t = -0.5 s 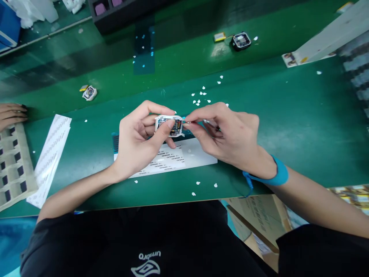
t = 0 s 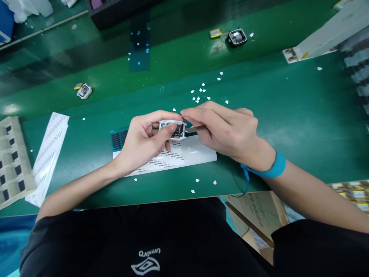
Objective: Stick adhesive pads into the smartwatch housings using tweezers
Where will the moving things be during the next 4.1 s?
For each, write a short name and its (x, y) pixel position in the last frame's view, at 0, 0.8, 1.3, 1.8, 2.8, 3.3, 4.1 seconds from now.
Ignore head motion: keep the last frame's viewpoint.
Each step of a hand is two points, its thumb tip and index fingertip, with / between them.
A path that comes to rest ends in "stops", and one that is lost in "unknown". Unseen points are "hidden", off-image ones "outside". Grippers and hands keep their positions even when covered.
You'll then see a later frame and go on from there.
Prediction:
metal tweezers: (196, 129) (192, 137) (204, 107) (202, 111) (193, 114) (214, 89) (235, 84)
white smartwatch housing with battery: (172, 130) (175, 130) (177, 135) (179, 162) (178, 152) (178, 148) (181, 135)
left hand: (181, 127)/(184, 126) (184, 133)/(174, 127) (190, 135)/(174, 130) (173, 160)/(168, 169) (169, 151)/(167, 157) (176, 149)/(178, 148) (180, 138)/(190, 133)
right hand: (204, 111)/(183, 115) (191, 124)/(178, 127) (172, 129)/(178, 133) (185, 109)/(189, 133) (177, 116)/(185, 133) (204, 81)/(199, 101) (217, 66)/(206, 106)

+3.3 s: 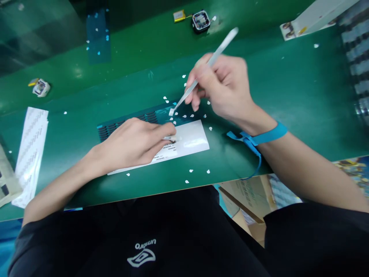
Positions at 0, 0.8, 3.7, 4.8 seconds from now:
metal tweezers: (205, 69) (228, 60) hidden (193, 139)
white smartwatch housing with battery: (170, 139) (172, 125) (163, 143) (148, 93)
left hand: (168, 140)/(170, 139) (171, 128)/(181, 122) (164, 140)/(165, 145) (154, 96)/(140, 107)
right hand: (194, 59)/(190, 86) (208, 36)/(197, 90) unknown

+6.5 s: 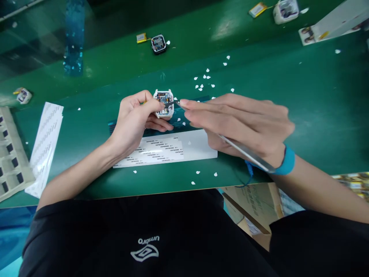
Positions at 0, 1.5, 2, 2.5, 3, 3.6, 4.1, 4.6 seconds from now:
metal tweezers: (226, 139) (229, 135) (228, 135) (232, 120) (235, 123) (219, 118) (229, 57) (251, 47)
white smartwatch housing with battery: (164, 104) (164, 104) (166, 102) (167, 96) (169, 102) (107, 60) (44, 53) (44, 53)
left hand: (167, 103)/(156, 110) (168, 104)/(156, 112) (168, 102)/(160, 110) (173, 96)/(161, 102) (170, 101)/(161, 112) (123, 66)/(108, 66) unknown
right hand: (198, 120)/(182, 120) (193, 125)/(178, 131) (190, 128)/(173, 135) (191, 116)/(180, 118) (190, 123)/(177, 128) (189, 108)/(179, 106) (212, 61)/(203, 61) (225, 38)/(219, 40)

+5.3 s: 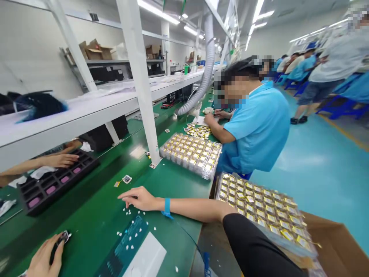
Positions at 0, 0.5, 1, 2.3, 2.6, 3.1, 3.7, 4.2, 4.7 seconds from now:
metal tweezers: (131, 197) (127, 197) hidden (105, 247) (101, 219) (105, 223) (102, 229) (109, 226) (102, 243)
black smartwatch housing with battery: (63, 238) (60, 245) (57, 253) (69, 249) (68, 249) (62, 249) (68, 248) (71, 242) (82, 241)
right hand: (119, 199)/(118, 197) (116, 206)/(114, 202) (119, 199)/(118, 191) (85, 233)/(71, 247) (81, 228)/(75, 239) (78, 226)/(68, 233) (81, 224)/(72, 235) (92, 214)/(81, 221) (91, 222)/(93, 226)

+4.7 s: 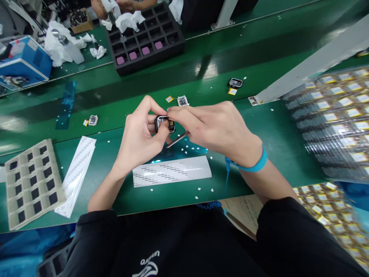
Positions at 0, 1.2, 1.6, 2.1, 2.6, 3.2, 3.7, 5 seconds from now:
metal tweezers: (180, 138) (200, 130) (197, 131) (208, 126) (227, 95) (238, 172) (214, 169) (216, 169)
black smartwatch housing with battery: (165, 125) (165, 126) (165, 127) (165, 123) (172, 135) (173, 180) (175, 180) (186, 178)
left hand: (177, 124)/(163, 118) (181, 118)/(161, 120) (183, 118)/(162, 120) (182, 116)/(164, 123) (181, 133)/(178, 124) (175, 179)/(177, 178) (177, 180)/(178, 177) (192, 189)/(192, 167)
right hand: (181, 115)/(174, 119) (176, 116)/(176, 115) (178, 112)/(176, 118) (183, 108)/(171, 116) (164, 132)/(178, 122) (250, 158)/(212, 170) (202, 162)/(198, 168) (204, 166)/(198, 172)

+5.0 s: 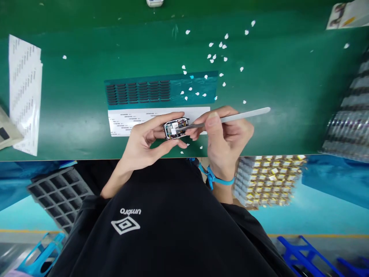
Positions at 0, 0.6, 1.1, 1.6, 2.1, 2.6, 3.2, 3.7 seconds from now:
metal tweezers: (224, 119) (221, 115) (218, 115) (216, 116) (190, 105) (176, 100) (192, 89) (194, 91)
black smartwatch housing with battery: (176, 129) (179, 129) (178, 129) (176, 129) (159, 95) (158, 99) (160, 113) (164, 113)
left hand: (181, 142)/(189, 114) (183, 144)/(191, 115) (183, 143)/(189, 115) (178, 132)/(187, 117) (153, 97)/(157, 91) (156, 101)/(157, 89) (154, 114)/(163, 108) (157, 112)/(168, 104)
right hand: (208, 114)/(195, 122) (207, 110)/(195, 121) (208, 110)/(193, 120) (204, 111)/(189, 123) (166, 89)/(157, 79) (166, 103)/(159, 89) (184, 85)/(178, 101) (183, 92)/(176, 93)

